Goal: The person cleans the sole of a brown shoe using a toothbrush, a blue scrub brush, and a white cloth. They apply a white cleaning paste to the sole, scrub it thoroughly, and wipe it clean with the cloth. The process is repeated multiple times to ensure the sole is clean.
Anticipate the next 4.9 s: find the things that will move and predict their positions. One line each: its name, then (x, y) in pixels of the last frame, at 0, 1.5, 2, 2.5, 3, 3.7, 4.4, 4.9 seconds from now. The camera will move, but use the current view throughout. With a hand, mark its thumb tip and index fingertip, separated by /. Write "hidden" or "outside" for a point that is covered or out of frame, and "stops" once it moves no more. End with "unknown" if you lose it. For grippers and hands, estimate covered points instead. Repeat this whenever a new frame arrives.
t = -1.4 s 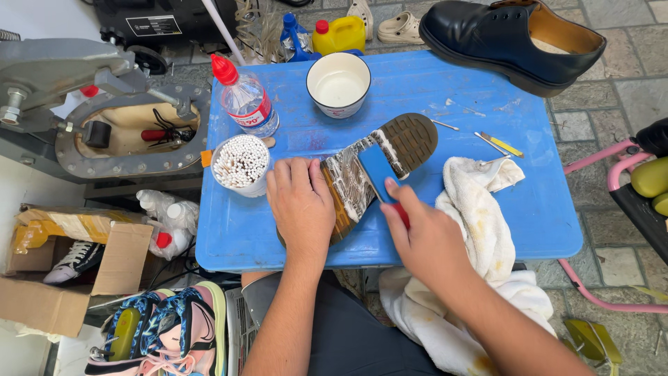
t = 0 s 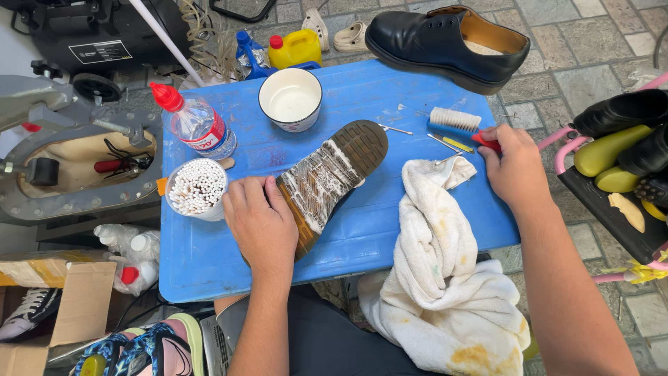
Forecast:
blue scrub brush with red handle: (470, 131) (452, 141) stops
stained white cloth: (444, 272) (393, 267) (389, 280) (390, 274) (379, 272) (387, 267) (367, 277) (377, 287)
shoe with brown rubber sole: (322, 183) (311, 195) (308, 196) (311, 192) (313, 194) (308, 197) (316, 191) (310, 180)
right hand: (483, 147)/(488, 135) (330, 186)/(308, 150) (351, 212)/(319, 180) (382, 204)/(361, 191) (355, 166)/(358, 146) (351, 203)/(324, 181) (309, 213)/(277, 166) (339, 238)/(307, 219)

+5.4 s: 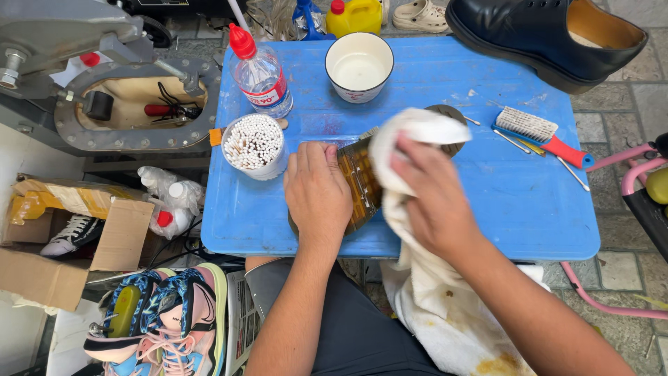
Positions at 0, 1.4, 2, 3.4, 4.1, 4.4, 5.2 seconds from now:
stained white cloth: (433, 266) (439, 302) (445, 270) (435, 294) (468, 230) (454, 246) (451, 252)
shoe with brown rubber sole: (365, 175) (378, 165) stops
right hand: (408, 189)/(389, 157) (389, 222)/(381, 207) (436, 176)/(445, 152) (371, 219)/(365, 192) (562, 158)/(547, 160) (453, 137)/(475, 107) (455, 123)/(460, 107)

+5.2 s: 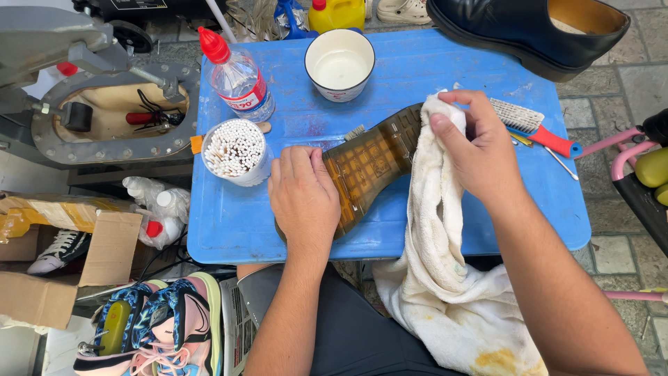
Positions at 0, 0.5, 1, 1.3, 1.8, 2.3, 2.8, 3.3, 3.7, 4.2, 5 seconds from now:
stained white cloth: (438, 251) (436, 255) (425, 270) (421, 259) (423, 276) (406, 279) (391, 276) (398, 304) (393, 283) (406, 295) (414, 281)
right hand: (436, 121)/(441, 104) (406, 147)/(415, 116) (413, 161)/(419, 138) (399, 126)/(407, 106) (411, 168)/(415, 151) (349, 170)/(350, 152) (344, 170)/(339, 140) (359, 232)/(350, 204) (342, 171)/(340, 146) (369, 212)/(369, 195) (365, 161)/(365, 145)

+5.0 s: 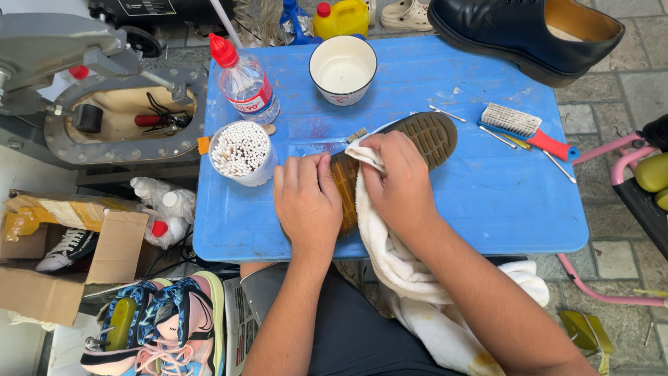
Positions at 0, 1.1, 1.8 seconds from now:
stained white cloth: (417, 280) (489, 293) (500, 284)
shoe with brown rubber sole: (367, 170) (375, 168) (381, 163)
left hand: (327, 158)/(323, 164) (359, 166)/(345, 144) (366, 153)/(358, 139)
right hand: (368, 162)/(368, 146) (560, 238)/(572, 226) (520, 140)/(523, 134)

